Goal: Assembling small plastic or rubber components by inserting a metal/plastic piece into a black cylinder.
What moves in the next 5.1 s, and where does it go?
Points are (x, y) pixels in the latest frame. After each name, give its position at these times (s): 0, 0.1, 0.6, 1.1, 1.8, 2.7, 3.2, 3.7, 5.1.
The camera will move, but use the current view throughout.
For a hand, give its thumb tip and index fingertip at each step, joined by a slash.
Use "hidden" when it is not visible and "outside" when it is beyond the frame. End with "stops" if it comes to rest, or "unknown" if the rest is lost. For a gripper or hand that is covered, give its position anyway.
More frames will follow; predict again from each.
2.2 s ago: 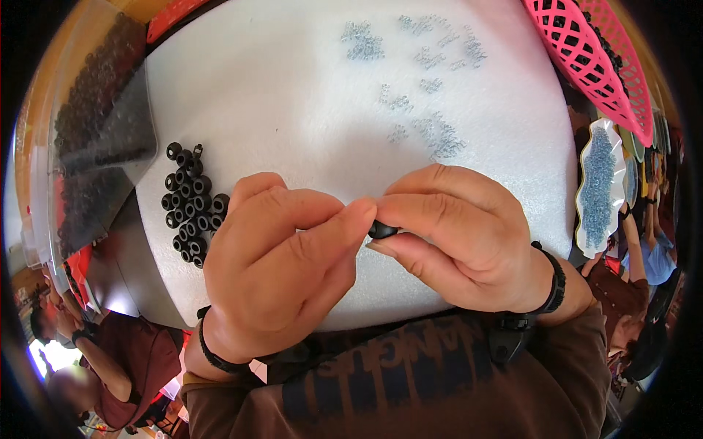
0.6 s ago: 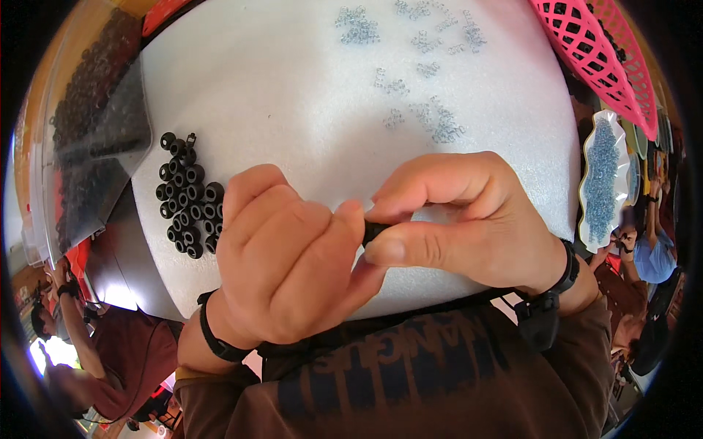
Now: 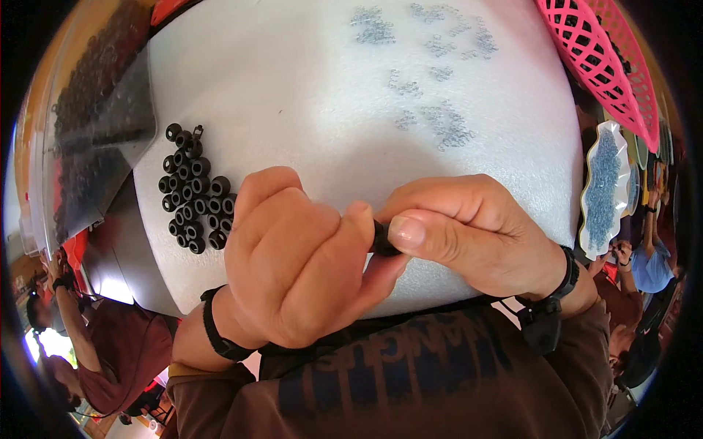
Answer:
small black cylinder: (383, 238) (386, 237) (384, 236) (384, 221) (396, 252) (387, 237) (383, 250) (401, 253) hidden
left hand: (364, 240)/(367, 218) (362, 233)/(368, 214) (370, 232)/(377, 209) (368, 226)/(350, 197) (386, 233)/(351, 251) (374, 240)/(344, 253) (382, 244)/(346, 252) (383, 235)/(362, 251) (375, 234)/(360, 245)
right hand: (408, 234)/(374, 248) (409, 226)/(373, 245) (401, 233)/(389, 246) (398, 221)/(389, 238) (405, 226)/(391, 262) (402, 216)/(384, 259) (397, 220)/(388, 271) (424, 216)/(419, 265) outside

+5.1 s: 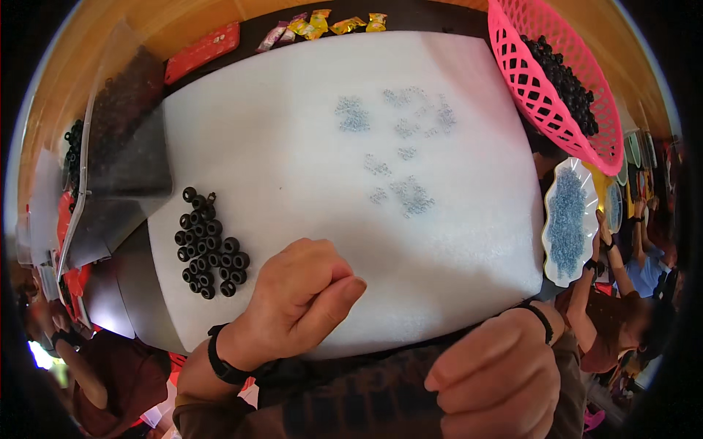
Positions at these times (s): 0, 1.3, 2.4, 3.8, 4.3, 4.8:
left hand: (356, 282)/(345, 291) (362, 292)/(350, 298) (365, 284)/(353, 243) (344, 70)/(331, 64) (378, 139)/(360, 119) (341, 169)/(349, 177)
right hand: outside outside/(463, 425) (385, 264)/(362, 274) (292, 379)/(287, 321) (284, 335)/(299, 332) (298, 311)/(297, 302)

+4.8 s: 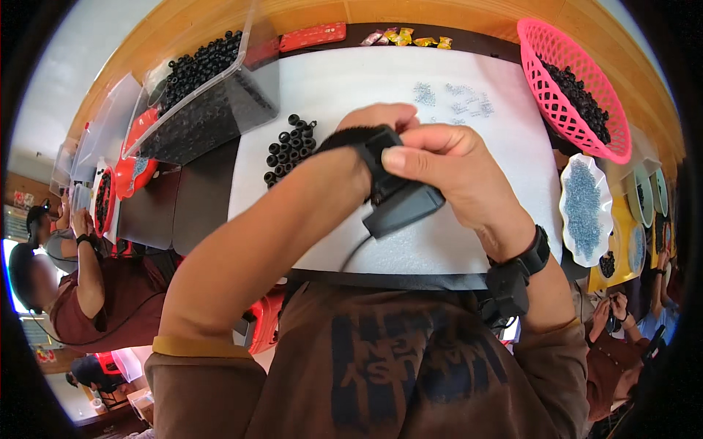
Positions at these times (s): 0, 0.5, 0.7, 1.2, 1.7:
left hand: (414, 116)/(417, 128) (359, 252)/(371, 235) (333, 294)/(357, 274) (335, 221)/(331, 176) (480, 258)/(473, 178)
right hand: (387, 153)/(382, 161) (347, 302)/(338, 291) (318, 326)/(323, 330) (316, 239)/(336, 237) (350, 31)/(378, 50)

